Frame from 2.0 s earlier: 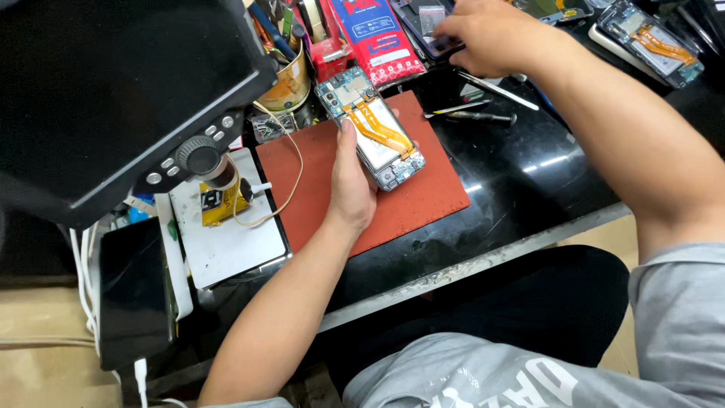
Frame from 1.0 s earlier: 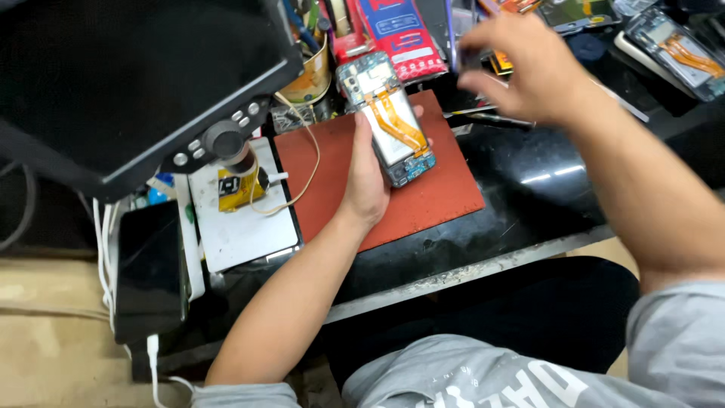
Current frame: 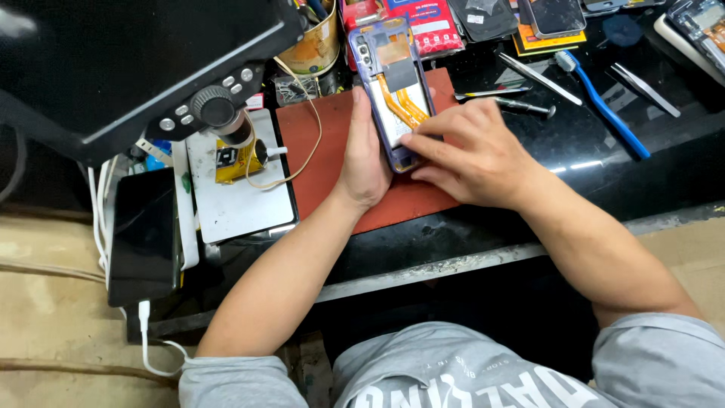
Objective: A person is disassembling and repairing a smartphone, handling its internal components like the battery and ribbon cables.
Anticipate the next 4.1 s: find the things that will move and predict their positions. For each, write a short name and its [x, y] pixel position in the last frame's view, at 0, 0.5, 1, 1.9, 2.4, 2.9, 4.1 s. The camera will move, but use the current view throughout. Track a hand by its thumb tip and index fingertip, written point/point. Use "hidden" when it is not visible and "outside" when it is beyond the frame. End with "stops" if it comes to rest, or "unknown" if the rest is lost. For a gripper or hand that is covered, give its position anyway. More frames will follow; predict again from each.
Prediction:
opened smartphone with orange ribbon cables: [394, 100] [387, 97] [400, 108] [428, 121] [451, 131] [446, 130] [443, 112]
purple phone midframe: [392, 93] [387, 96] [400, 108] [428, 117] [452, 125] [447, 120] [445, 94]
left hand: [360, 92]/[409, 70] [360, 93]/[413, 75] [385, 106]/[405, 90] [410, 127]/[429, 90] [437, 141]/[444, 125] [420, 130]/[432, 114] [409, 107]/[410, 64]
right hand: [409, 173]/[406, 139] [417, 151]/[399, 127] [443, 154]/[424, 139] [446, 125]/[433, 111] [461, 139]/[456, 105] [480, 129]/[480, 111] [481, 109]/[482, 94]

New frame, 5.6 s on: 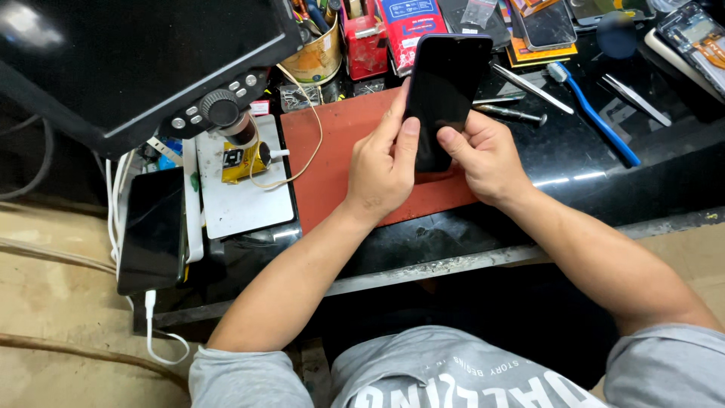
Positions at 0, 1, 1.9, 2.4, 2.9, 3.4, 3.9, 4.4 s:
opened smartphone with orange ribbon cables: [443, 102] [488, 78] [413, 115] [390, 116] [394, 121] [393, 105] [397, 112] [403, 113]
purple phone midframe: hidden [477, 71] [427, 112] [390, 116] [392, 121] [393, 105] [397, 112] [403, 113]
left hand: [408, 126]/[409, 88] [425, 136]/[433, 110] [417, 122]/[390, 86] [359, 97]/[416, 86] [409, 138]/[418, 105] [408, 153]/[382, 77] [406, 160]/[381, 79] [418, 150]/[405, 82]
right hand: [439, 124]/[434, 126] [472, 107]/[464, 109] [421, 148]/[427, 161] [484, 9]/[502, 6] [452, 18]/[460, 19] [395, 106]/[412, 103] [405, 110]/[415, 118] [406, 116]/[431, 119]

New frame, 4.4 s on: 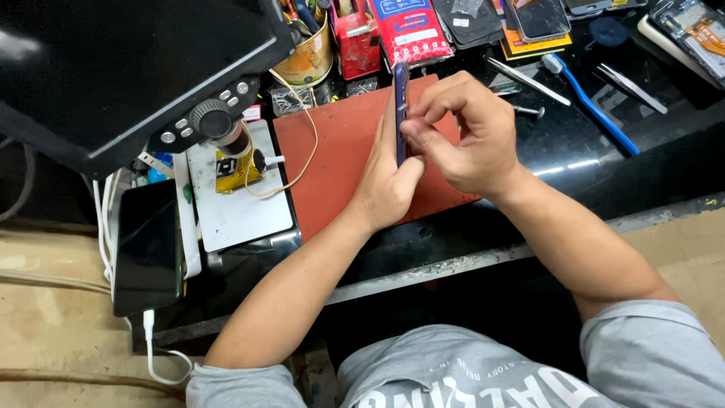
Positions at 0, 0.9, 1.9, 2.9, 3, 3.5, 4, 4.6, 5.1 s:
opened smartphone with orange ribbon cables: [401, 116] [371, 97] [374, 119] [377, 120] [377, 119] [372, 120] [384, 120] [378, 117] [376, 119]
purple phone midframe: [401, 116] [371, 97] [374, 119] [377, 120] [377, 119] [372, 120] [384, 120] [378, 117] [376, 119]
left hand: [418, 153]/[402, 84] [392, 135]/[390, 99] [383, 133]/[405, 102] stops
right hand: [406, 120]/[432, 122] [459, 125]/[471, 105] [529, 12]/[541, 18] [515, 31]/[519, 36] [507, 39]/[525, 42] [459, 72]/[459, 73] [460, 72]/[458, 74] [490, 52]/[498, 62] [515, 39]/[525, 41]

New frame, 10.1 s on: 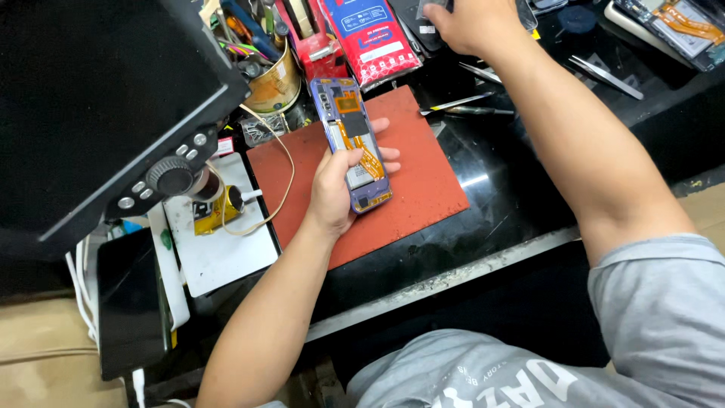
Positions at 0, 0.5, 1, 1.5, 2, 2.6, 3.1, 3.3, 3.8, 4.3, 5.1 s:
opened smartphone with orange ribbon cables: [351, 145] [356, 145] [350, 144] [345, 142] [343, 141] [338, 139] [335, 138] [334, 138] [335, 138] [336, 139] [363, 147]
purple phone midframe: [351, 145] [356, 145] [350, 144] [345, 142] [343, 141] [338, 139] [335, 138] [334, 138] [335, 138] [336, 139] [363, 147]
small clear plastic bag: hidden [434, 15] [431, 103] [417, 144] [415, 146] [411, 140] [413, 134] [415, 131] [420, 123] [444, 95] [419, 115]
left hand: [359, 154]/[379, 125] [362, 157]/[385, 127] [359, 157]/[381, 127] [353, 154]/[377, 124] [353, 154]/[375, 122] [347, 150]/[367, 122] [344, 150]/[363, 119] [343, 150]/[362, 118] [344, 150]/[364, 120] [344, 149]/[365, 120] [373, 148]/[307, 101]

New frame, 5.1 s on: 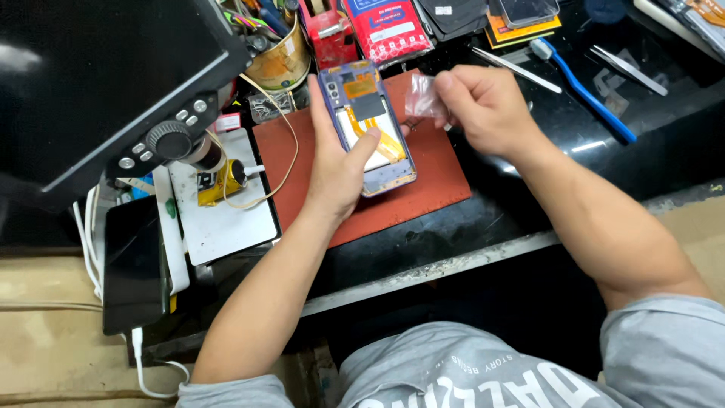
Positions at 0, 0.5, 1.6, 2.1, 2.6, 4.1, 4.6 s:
opened smartphone with orange ribbon cables: [367, 128] [388, 152] [388, 152] [387, 159] [335, 126] [365, 138] [370, 137]
purple phone midframe: [367, 128] [388, 152] [388, 152] [387, 159] [335, 126] [365, 138] [370, 137]
small clear plastic bag: [425, 97] [404, 121] [307, 100] hidden hidden hidden hidden
SIM card tray: [412, 121] [412, 121] [412, 121] [412, 121] [412, 121] [416, 95] [426, 83]
left hand: [375, 128]/[314, 79] [401, 136]/[403, 136] [388, 131]/[395, 122] [371, 129]/[373, 111] [325, 105]/[276, 73] [357, 120]/[361, 89] [363, 126]/[346, 83]
right hand: [439, 78]/[442, 114] [420, 108]/[417, 115] [320, 78]/[298, 83] [253, 105]/[271, 99] [418, 100]/[407, 96] [426, 101]/[431, 109] [437, 79]/[454, 71]

